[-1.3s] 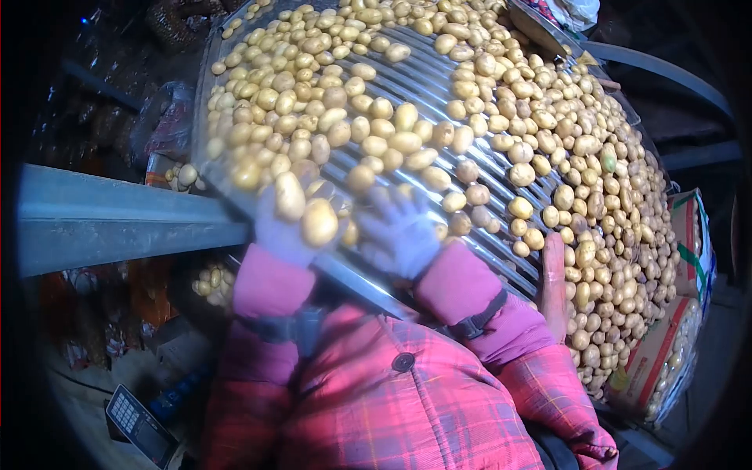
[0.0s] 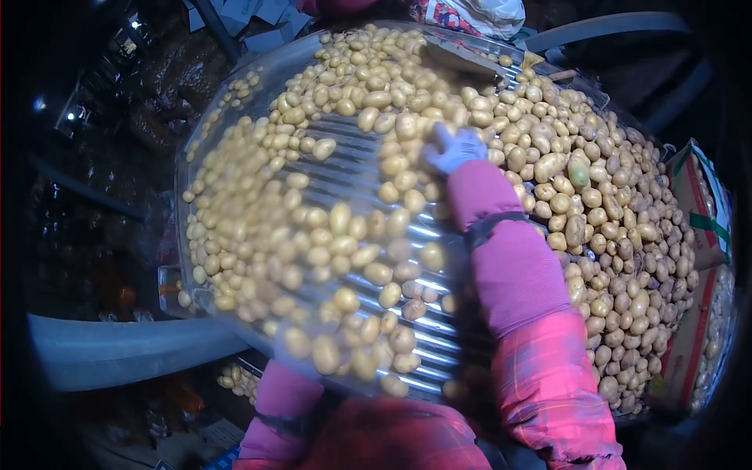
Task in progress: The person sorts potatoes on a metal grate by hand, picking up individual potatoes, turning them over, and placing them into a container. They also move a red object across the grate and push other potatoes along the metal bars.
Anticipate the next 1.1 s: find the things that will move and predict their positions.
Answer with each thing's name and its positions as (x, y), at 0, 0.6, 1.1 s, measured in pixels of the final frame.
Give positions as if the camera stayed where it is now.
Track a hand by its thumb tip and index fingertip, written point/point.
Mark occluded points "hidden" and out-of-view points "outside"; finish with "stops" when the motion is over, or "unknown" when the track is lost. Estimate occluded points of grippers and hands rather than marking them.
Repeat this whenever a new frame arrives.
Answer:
bunch of loose yellow potatoes: (414, 150) (371, 191) (343, 217)
left hand: (337, 329)/(329, 311) (354, 339)/(343, 328) (345, 349)/(344, 332)
right hand: (424, 155)/(438, 126) (459, 161)/(468, 146) (382, 239)/(377, 218)

